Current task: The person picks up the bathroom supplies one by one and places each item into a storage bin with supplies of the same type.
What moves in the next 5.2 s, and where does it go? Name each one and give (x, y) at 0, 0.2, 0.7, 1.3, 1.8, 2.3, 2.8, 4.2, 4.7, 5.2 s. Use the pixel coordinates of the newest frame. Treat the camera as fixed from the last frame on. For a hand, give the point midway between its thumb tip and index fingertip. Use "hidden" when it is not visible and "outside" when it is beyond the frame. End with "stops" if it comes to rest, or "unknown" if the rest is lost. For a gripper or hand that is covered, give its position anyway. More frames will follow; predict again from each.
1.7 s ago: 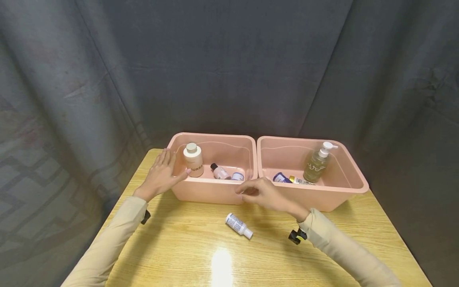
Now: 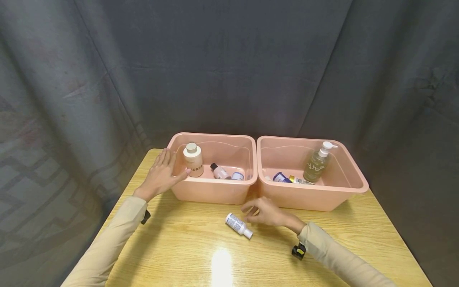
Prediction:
small white bottle with blue label: (239, 226) (239, 226) (239, 226) (239, 226) (240, 224) (240, 221) (238, 219) (237, 212) (236, 209) (235, 208)
right hand: (245, 218) (244, 220) (243, 227) (241, 229) (243, 227) (245, 222) (244, 217) (245, 206) (245, 202) (244, 200)

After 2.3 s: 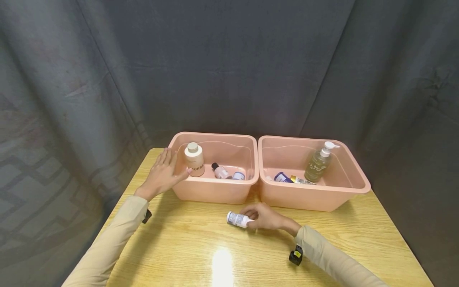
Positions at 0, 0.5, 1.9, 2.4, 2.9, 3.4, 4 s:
small white bottle with blue label: (241, 221) (239, 219) (238, 211) (237, 209) (236, 208) (235, 208) (234, 204)
right hand: (246, 222) (245, 217) (246, 206) (246, 202) (245, 200) (245, 199) (243, 196)

